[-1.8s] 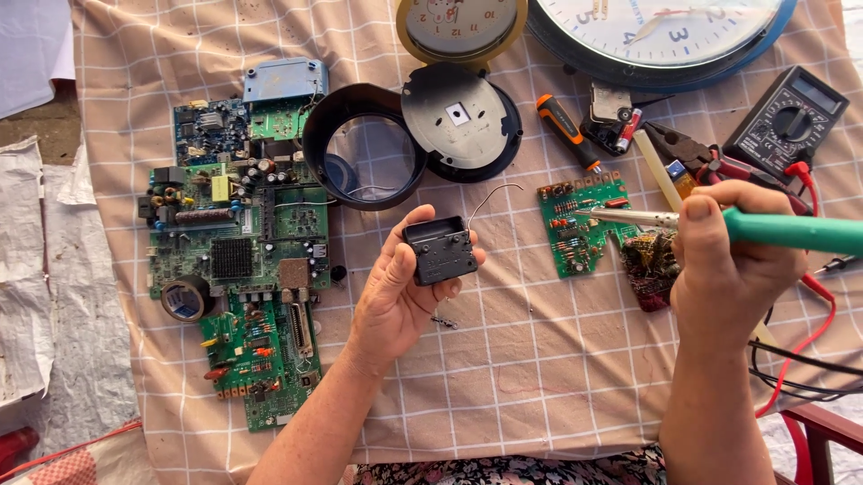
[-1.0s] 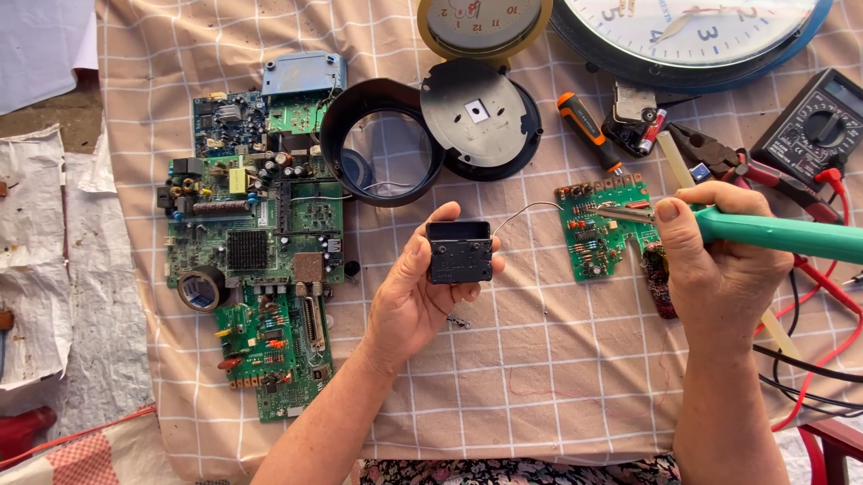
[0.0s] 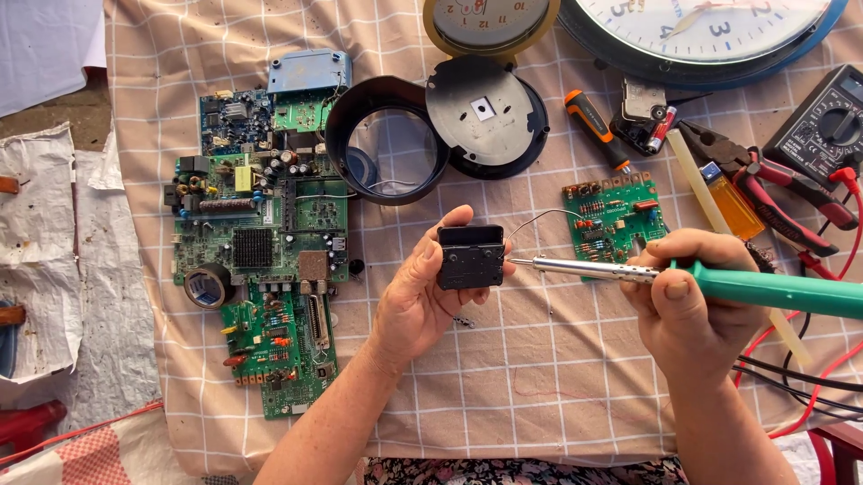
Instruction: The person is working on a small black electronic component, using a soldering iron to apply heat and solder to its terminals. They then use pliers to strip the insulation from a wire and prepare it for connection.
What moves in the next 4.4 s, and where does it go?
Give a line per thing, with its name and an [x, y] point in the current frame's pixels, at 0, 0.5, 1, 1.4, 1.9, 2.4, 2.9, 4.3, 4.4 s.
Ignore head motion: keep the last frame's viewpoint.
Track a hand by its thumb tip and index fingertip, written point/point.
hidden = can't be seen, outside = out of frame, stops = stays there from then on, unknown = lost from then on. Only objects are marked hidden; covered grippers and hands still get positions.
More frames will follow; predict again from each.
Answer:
small black plastic clock movement: [471, 257] [473, 261] [477, 262] [448, 246] [444, 245] [452, 249] [459, 251] [477, 280] [478, 282]
green-handled soldering iron: [701, 280] [692, 279] [692, 279] [768, 224] [742, 173] [735, 169] [708, 157] stops
short thin wire: [542, 214] [543, 216] [544, 215] [522, 193] [520, 197] [528, 209] [535, 217] [520, 284] [519, 285]
left hand: [439, 249]/[471, 215] [445, 256]/[474, 218] [452, 264]/[479, 228] [413, 240]/[449, 212] [407, 233]/[451, 210] [418, 242]/[458, 215] [419, 238]/[467, 216] [443, 261]/[489, 231] [446, 266]/[489, 233]
right hand: [669, 278]/[664, 251] [658, 278]/[653, 249] [656, 277]/[651, 248] [828, 207]/[752, 198] [751, 167]/[734, 167] [736, 169]/[718, 178] [607, 236]/[605, 226] [517, 291]/[522, 284] [517, 292]/[522, 290]

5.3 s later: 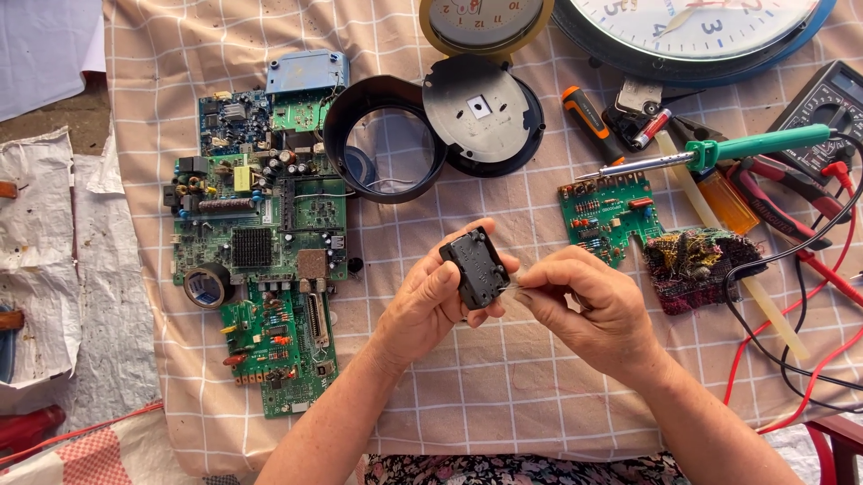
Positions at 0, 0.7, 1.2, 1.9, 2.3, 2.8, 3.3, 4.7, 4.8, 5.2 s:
small black plastic clock movement: [475, 268] [484, 280] [487, 278] [468, 264] [440, 221] stops
short thin wire: [519, 286] [518, 301] [511, 306] [583, 236] [574, 227] [533, 245] [513, 271] [515, 283] [513, 288] [506, 313]
left hand: [453, 269]/[491, 223] [474, 287]/[499, 227] [474, 277]/[502, 227] [452, 264]/[481, 221] [429, 225]/[426, 188] [445, 238]/[445, 215] [499, 279]/[501, 265] [456, 260]/[456, 258] [460, 259]/[460, 258] [466, 270]/[465, 270]
right hand: [522, 291]/[525, 282] [521, 308]/[526, 311] [514, 309]/[519, 310] [621, 232]/[625, 230] [587, 236]/[600, 229] [552, 246]/[556, 242] [528, 277]/[529, 274] [577, 270]/[576, 279] [587, 268]/[579, 285] [547, 294]/[551, 312]

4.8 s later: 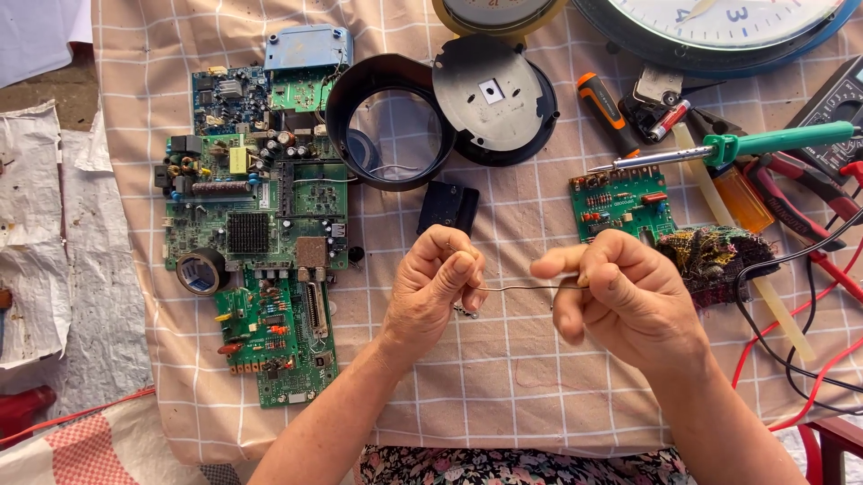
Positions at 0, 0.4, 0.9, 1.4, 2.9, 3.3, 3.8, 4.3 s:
short thin wire: [523, 287] [515, 313] [592, 263] [571, 268] [495, 269] [500, 284] [482, 274] [474, 270]
left hand: [467, 255]/[467, 253] [474, 267]/[473, 267] [480, 249]/[433, 204] [466, 242]/[433, 200] [502, 285]/[508, 266] [505, 293]/[515, 275] [493, 293]/[502, 263] [482, 286]/[490, 253]
right hand: [605, 270]/[594, 287] [560, 295]/[562, 313] [711, 220]/[679, 238] [685, 222]/[656, 242] [639, 249]/[632, 252] outside [790, 236]/[802, 167] [789, 252]/[814, 178]

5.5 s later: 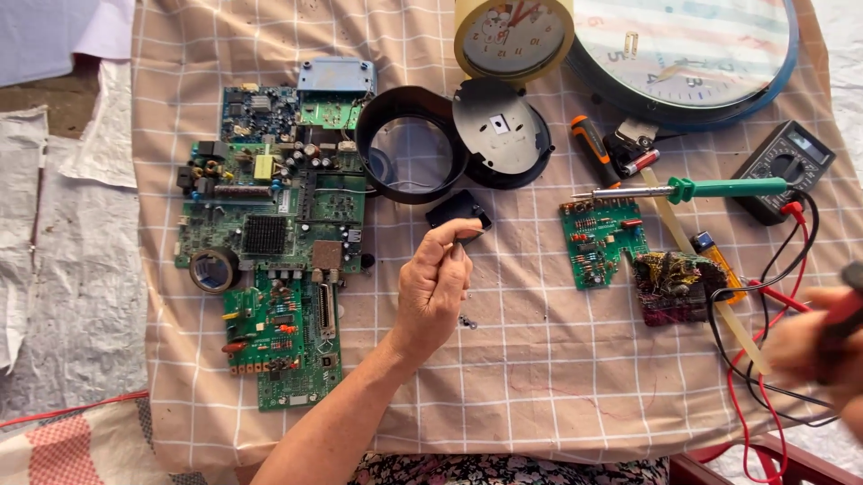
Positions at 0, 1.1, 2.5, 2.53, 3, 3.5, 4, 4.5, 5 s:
short thin wire: [457, 244] [530, 234] [499, 214] [495, 211] [489, 198] [485, 204] [488, 212] [495, 219] [494, 219]
red and black pliers: [844, 317] [578, 281] [560, 249] [559, 247] [539, 262] stops
left hand: [457, 250]/[477, 232] [532, 260]/[534, 242] [488, 221]/[495, 220] [482, 218]/[490, 218] [475, 218]/[481, 206] [478, 216]/[482, 210] [482, 222]/[485, 210] [491, 229]/[493, 218] [489, 228]/[491, 218]
right hand: outside/[807, 309] [553, 291]/[532, 263] [561, 291]/[546, 316] [561, 290]/[549, 315] [538, 300]/[535, 319] [540, 299]/[536, 320] [537, 305]/[509, 309] [535, 306]/[508, 305] [534, 305]/[515, 298]

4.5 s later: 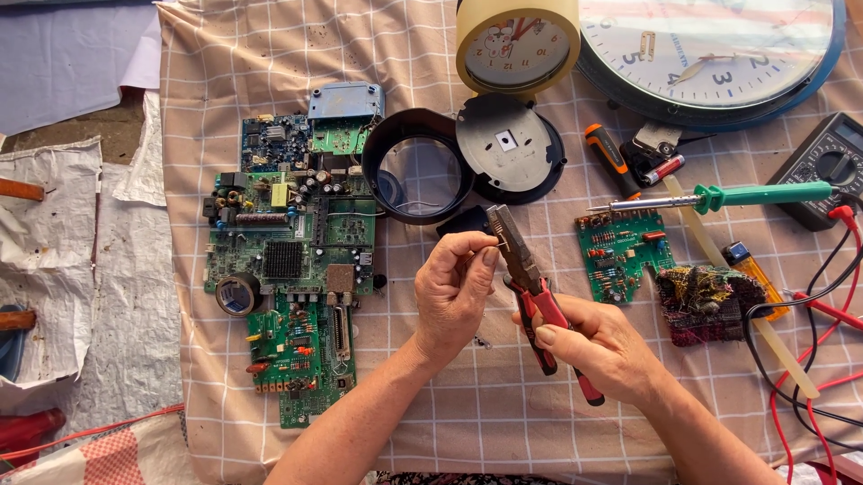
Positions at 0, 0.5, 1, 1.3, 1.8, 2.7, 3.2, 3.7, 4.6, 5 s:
short thin wire: [496, 245] [495, 245] [497, 248] [498, 250] [481, 325] [505, 255] [505, 254] [505, 254] [503, 261] [505, 265]
red and black pliers: [534, 294] [534, 292] [537, 295] [536, 298] [541, 301] [546, 290] [545, 297] [545, 297] [546, 303] [549, 305]
left hand: [492, 256]/[494, 244] [491, 254]/[493, 244] [489, 249]/[493, 256] [490, 247]/[494, 265] [487, 249]/[489, 272] [491, 254]/[502, 272] [493, 248]/[505, 265] [496, 247]/[507, 268] [490, 254]/[501, 275] [487, 259]/[493, 284]
right hand: [542, 332]/[516, 329] [541, 332]/[523, 323] [544, 332]/[525, 327] [547, 332]/[523, 320] [559, 334]/[517, 323] [563, 332]/[518, 303] [553, 349]/[549, 353] [549, 338]/[559, 355] [572, 342]/[529, 325] [584, 346]/[519, 326]

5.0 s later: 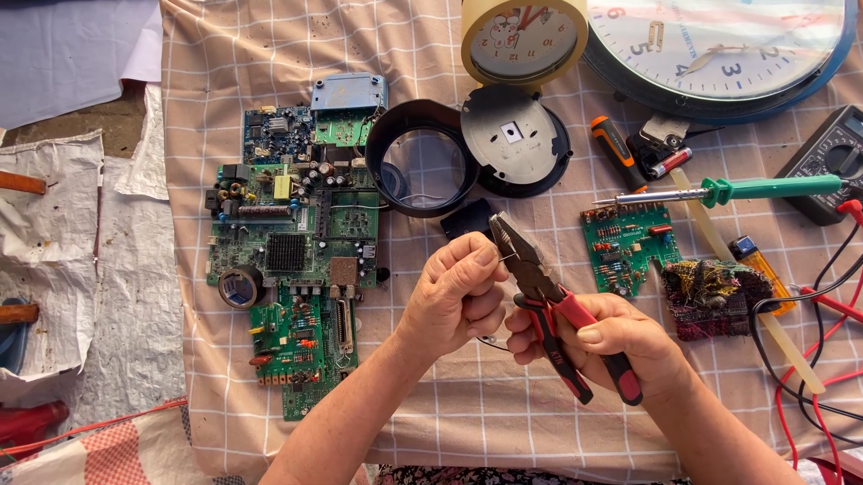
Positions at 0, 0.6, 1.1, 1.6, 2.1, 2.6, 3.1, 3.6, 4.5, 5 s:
left hand: [488, 252]/[493, 277] [485, 249]/[497, 270] [495, 255]/[501, 272] [498, 253]/[504, 271] [498, 258]/[504, 277] [495, 267]/[500, 289] [492, 253]/[500, 270] [497, 255]/[503, 274] [509, 259]/[509, 271] [506, 263]/[513, 275]
right hand: [585, 341]/[519, 321] [589, 335]/[524, 297] [569, 339]/[516, 295] [558, 338]/[532, 332] [575, 341]/[574, 352] [591, 339]/[531, 326] [576, 331]/[529, 292] [568, 335]/[522, 313] [556, 340]/[524, 302] [569, 340]/[534, 332]

